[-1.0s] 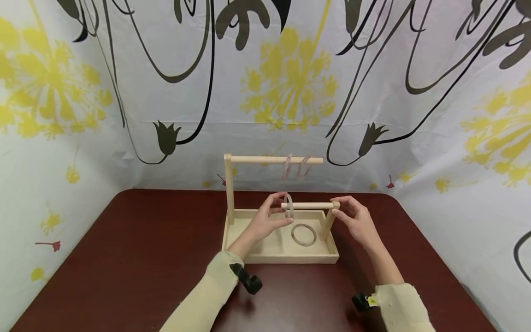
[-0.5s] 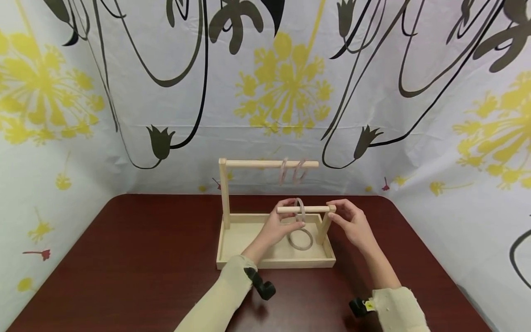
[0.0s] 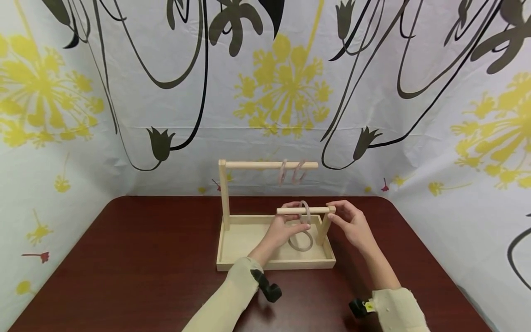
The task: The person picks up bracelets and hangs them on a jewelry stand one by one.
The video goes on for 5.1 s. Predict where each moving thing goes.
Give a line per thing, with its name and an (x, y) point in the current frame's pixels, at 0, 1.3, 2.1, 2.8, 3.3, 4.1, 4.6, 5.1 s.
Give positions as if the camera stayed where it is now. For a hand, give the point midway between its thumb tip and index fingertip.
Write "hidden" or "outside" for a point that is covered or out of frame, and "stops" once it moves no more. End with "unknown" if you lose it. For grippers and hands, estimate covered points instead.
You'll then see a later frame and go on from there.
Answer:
gray-brown bangle bracelet: (300, 241) (300, 241) (300, 241) (299, 242) (290, 238) (268, 224) (266, 214) (275, 213)
left hand: (309, 214) (307, 216) (303, 232) (305, 238) (295, 233) (271, 223) (269, 212) (281, 212)

